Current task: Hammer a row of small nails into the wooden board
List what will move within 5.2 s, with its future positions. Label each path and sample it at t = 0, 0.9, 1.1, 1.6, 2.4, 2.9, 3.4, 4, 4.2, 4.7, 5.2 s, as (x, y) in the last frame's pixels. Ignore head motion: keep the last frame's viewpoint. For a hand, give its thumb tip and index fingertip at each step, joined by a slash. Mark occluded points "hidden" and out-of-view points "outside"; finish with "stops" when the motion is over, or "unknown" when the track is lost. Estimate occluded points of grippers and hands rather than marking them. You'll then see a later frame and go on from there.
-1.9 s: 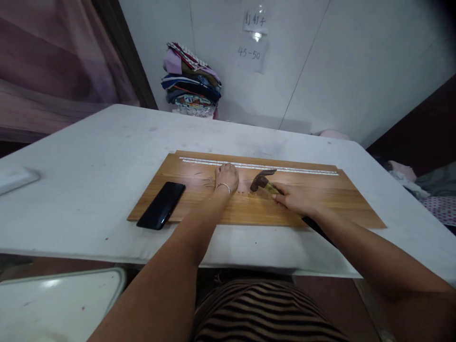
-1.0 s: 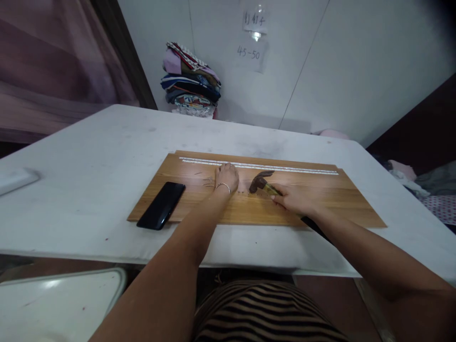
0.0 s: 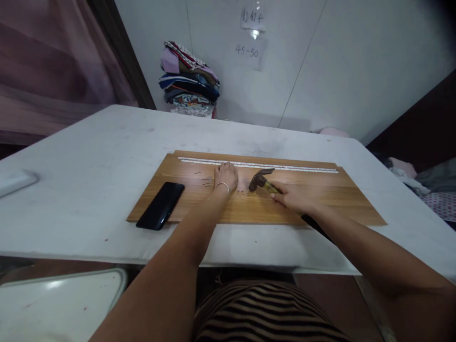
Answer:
claw hammer with yellow and black handle: (270, 187) (269, 188) (270, 189) (270, 189) (275, 180) (272, 186) (270, 188) (270, 189) (269, 188) (271, 184) (231, 193)
left hand: (234, 170)/(236, 170) (235, 170)/(236, 171) (234, 170)/(235, 171) (234, 170)/(235, 171) (234, 170)/(235, 171) (234, 170)/(236, 171) (234, 170)/(236, 171) (231, 170)/(235, 170) (233, 168)/(235, 172) (239, 163)/(239, 176) (251, 155)/(250, 165)
right hand: (270, 196)/(265, 194) (269, 197)/(263, 194) (270, 197)/(263, 194) (271, 197)/(266, 196) (274, 189)/(270, 185) (270, 195)/(269, 193) (271, 197)/(269, 196) (268, 198)/(265, 194) (267, 198)/(265, 196) (266, 192)/(268, 190) (263, 183)/(255, 177)

